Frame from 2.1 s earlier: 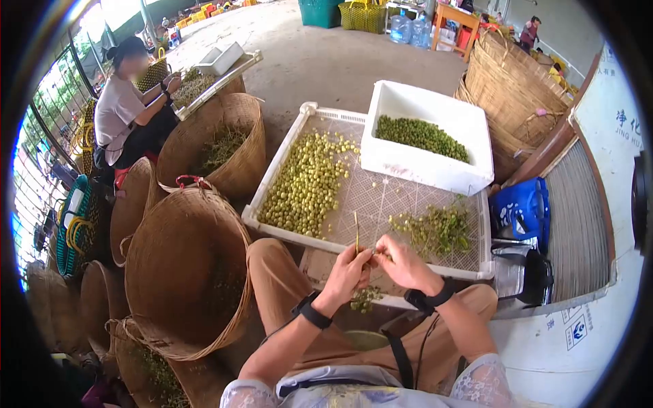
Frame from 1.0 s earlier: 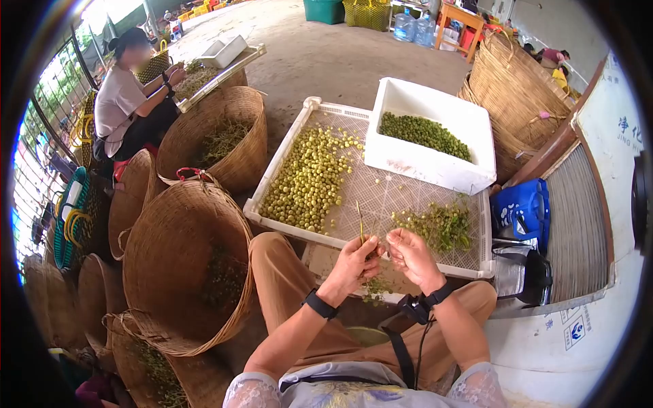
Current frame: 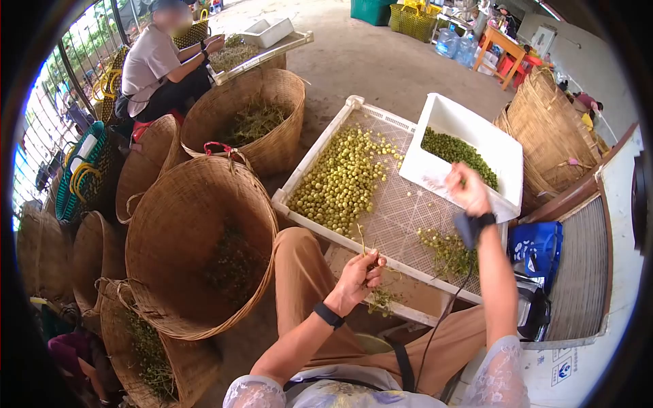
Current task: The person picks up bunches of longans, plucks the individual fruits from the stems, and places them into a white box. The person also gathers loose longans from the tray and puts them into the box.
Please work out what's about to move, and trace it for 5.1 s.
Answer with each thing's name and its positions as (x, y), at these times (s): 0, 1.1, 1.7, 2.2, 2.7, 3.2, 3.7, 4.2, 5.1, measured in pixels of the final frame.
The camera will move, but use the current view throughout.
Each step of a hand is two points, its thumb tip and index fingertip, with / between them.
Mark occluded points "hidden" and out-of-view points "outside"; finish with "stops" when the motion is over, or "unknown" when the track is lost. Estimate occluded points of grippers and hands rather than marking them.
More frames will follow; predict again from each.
long leafy longan stem: (373, 273) (397, 231) (404, 222) (398, 217) (394, 216) (390, 216) (395, 221) (396, 222) (403, 226)
left hand: (374, 252)/(377, 258) (384, 195)/(390, 204) (390, 184)/(396, 193) (391, 184)/(395, 190) (357, 168)/(360, 176) (376, 178)/(383, 184) (382, 180)/(390, 187) (386, 181)/(392, 187) (393, 185)/(400, 192)
right hand: (461, 162)/(452, 164) (438, 246)/(425, 251) (438, 232)/(429, 236) (419, 240)/(418, 238) (423, 225)/(420, 224) (425, 220)/(408, 228) (432, 230)/(423, 233) (430, 239)/(428, 241) (435, 228)/(424, 238)

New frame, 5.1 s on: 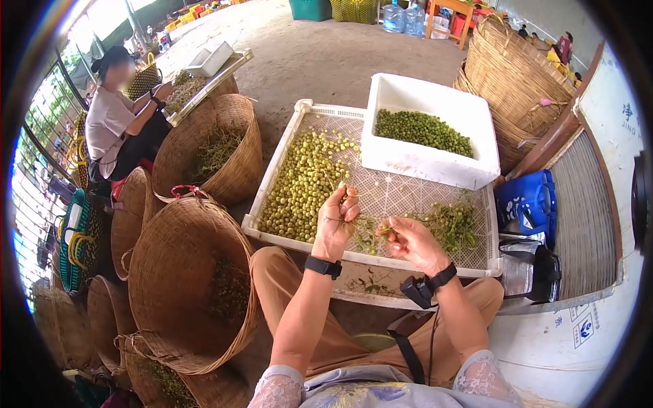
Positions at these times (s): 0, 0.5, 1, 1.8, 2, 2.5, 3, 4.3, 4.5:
left hand: (341, 184)/(348, 190) (337, 183)/(344, 188) (341, 185)/(348, 192) (350, 185)/(357, 192) (349, 184)/(356, 191) (351, 185)/(358, 192) (355, 186)/(362, 194) (336, 179)/(343, 187) (334, 176)/(340, 184)
right hand: (392, 219)/(383, 232) (380, 241)/(380, 244) (383, 242)/(378, 245) (385, 232)/(381, 224) (386, 228)/(382, 224) (385, 231)/(378, 222) (391, 221)/(384, 217) (397, 233)/(396, 237) (395, 234)/(390, 239)

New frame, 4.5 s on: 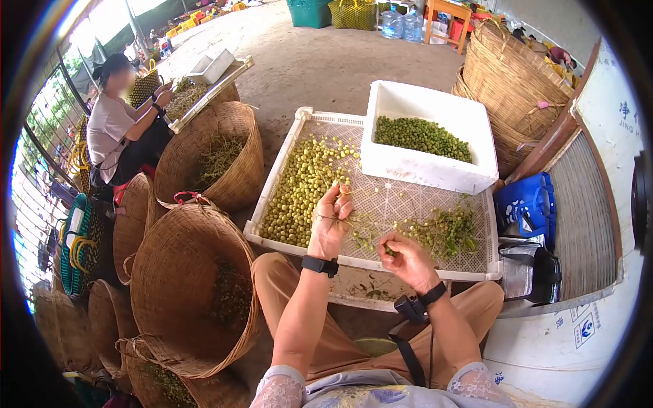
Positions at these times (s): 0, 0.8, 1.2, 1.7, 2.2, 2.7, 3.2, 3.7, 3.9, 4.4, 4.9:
long leafy longan stem: (355, 222) (352, 221) (353, 221) (352, 221) (350, 221) (350, 222) (345, 221) (374, 247) (377, 248) (378, 247) (373, 254)
handful of green longans: (390, 251) (374, 258) (378, 252) (377, 254) (382, 259) (393, 253) (402, 247) hidden hidden hidden hidden
left hand: (334, 183)/(340, 191) (336, 183)/(343, 190) (337, 183)/(345, 190) (334, 182)/(342, 190) (331, 182)/(341, 190) (337, 184)/(344, 192) (346, 197)/(351, 203) (390, 225)/(391, 232) (392, 225)/(394, 233) (391, 225)/(391, 235) (389, 236)/(386, 245)
right hand: (394, 239)/(389, 244) (380, 250)/(373, 252) (384, 245)/(376, 246) (383, 243)/(367, 241) (380, 246)/(371, 249) (374, 257)/(371, 262) (398, 234)/(391, 234) (398, 228)/(397, 228) (400, 232)/(401, 230) (398, 231)/(401, 232) (400, 244)/(399, 240)

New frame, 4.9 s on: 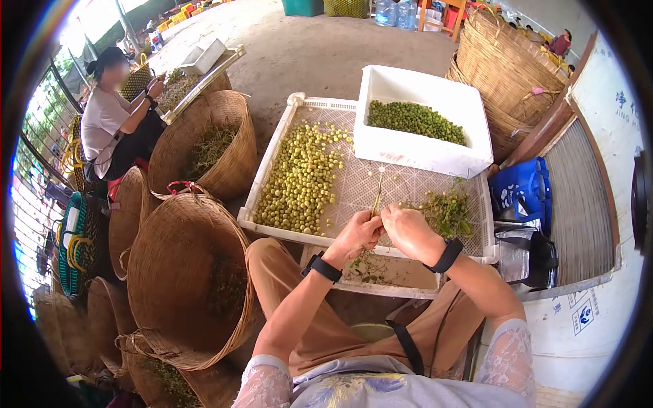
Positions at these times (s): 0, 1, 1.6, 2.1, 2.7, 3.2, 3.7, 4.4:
long leafy longan stem: (367, 236) (348, 219) (352, 212) (337, 209) stops
left hand: (382, 217)/(380, 227) (335, 181)/(346, 188) (327, 178)/(334, 185) (315, 173)/(324, 177) stops
right hand: (394, 226)/(393, 222) (365, 242)/(359, 244) (359, 237)/(357, 240) (359, 231)/(349, 233) (359, 230)/(359, 233) (354, 239)/(348, 237) (355, 238)/(351, 237) (361, 231)/(351, 242)

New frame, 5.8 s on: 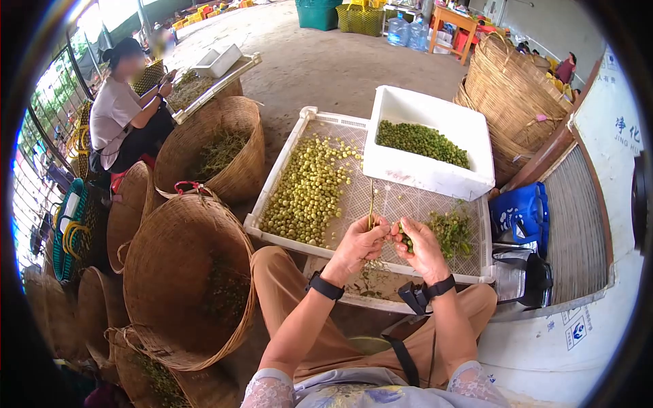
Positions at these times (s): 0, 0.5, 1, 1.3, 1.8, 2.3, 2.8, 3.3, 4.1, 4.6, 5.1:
long leafy longan stem: (370, 242) (376, 239) (377, 243) (362, 235) (364, 239) (361, 239) (364, 242) (347, 232) (211, 142) hidden hidden
handful of green longans: (406, 241) (406, 245) (406, 249) (405, 251) (378, 270) (381, 272) (377, 272) (368, 266) (403, 262) (395, 223) (456, 144)
left hand: (386, 226)/(385, 226) (394, 232)/(395, 233) (390, 240)/(389, 244) (363, 214)/(368, 218) (352, 205)/(355, 209) (348, 204)/(354, 206) (356, 208)/(363, 207) (336, 196)/(340, 198) (204, 141)/(208, 140) (191, 139)/(191, 139) (181, 151)/(182, 152)
right hand: (407, 218)/(398, 232) (402, 219)/(399, 241) (393, 229)/(395, 237) (405, 238)/(398, 241) (372, 256)/(371, 256) (376, 258)/(373, 259) (365, 265)/(365, 261) (361, 251)/(355, 257) (400, 248)/(397, 251) (390, 212)/(386, 216) (464, 133)/(455, 134)

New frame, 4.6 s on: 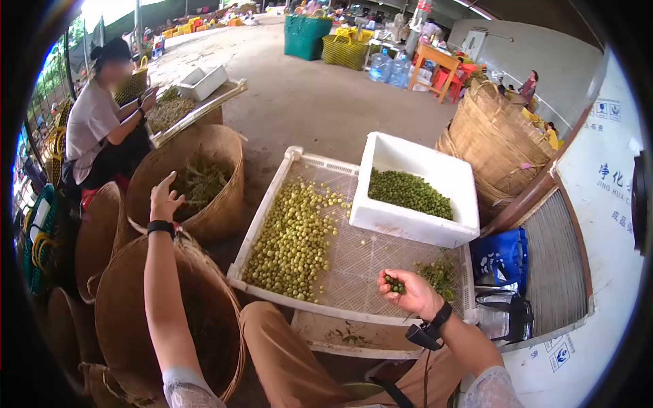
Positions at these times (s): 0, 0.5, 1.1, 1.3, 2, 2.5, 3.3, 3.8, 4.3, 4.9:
handful of green longans: (395, 286) (447, 198) hidden hidden hidden hidden hidden hidden hidden hidden
small sprig of yellowish longans: (393, 282) (393, 282) (393, 282) (393, 282) (407, 275) (420, 287) (409, 302) (399, 304) (380, 300) (373, 294)
left hand: (173, 176)/(171, 175) (160, 189)/(161, 190) (273, 261)/(281, 257) (353, 298)/(359, 301) (377, 322)/(381, 323) (410, 291)/(404, 280) (407, 285)/(411, 287) (400, 287)/(402, 289) (381, 286)/(386, 289) (366, 274)/(374, 278)
right hand: (390, 274)/(386, 279) (455, 187)/(446, 188) (448, 209)/(442, 210) (407, 270)/(411, 274) (412, 269)/(410, 273) (435, 274)/(430, 277) (417, 287)/(420, 281) (412, 293)/(415, 291) (418, 271)/(420, 268) (382, 299)/(388, 293)

